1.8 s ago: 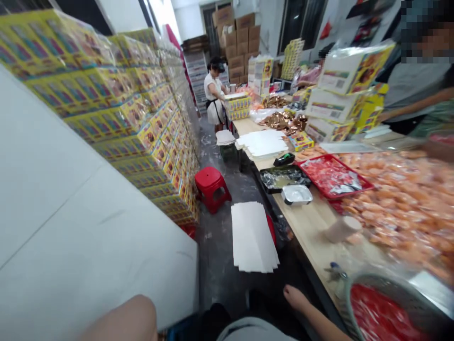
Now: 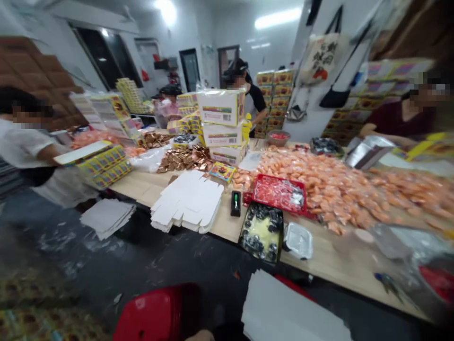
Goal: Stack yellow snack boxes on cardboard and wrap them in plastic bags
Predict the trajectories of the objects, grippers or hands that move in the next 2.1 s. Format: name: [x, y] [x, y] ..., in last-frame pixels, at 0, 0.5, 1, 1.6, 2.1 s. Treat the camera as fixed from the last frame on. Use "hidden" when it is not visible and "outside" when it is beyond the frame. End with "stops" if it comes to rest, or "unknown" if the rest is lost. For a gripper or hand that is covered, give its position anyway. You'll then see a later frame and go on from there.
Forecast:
stack of flat white cardboard blanks: [188, 200] [188, 200] [188, 200] [188, 206] [190, 210]

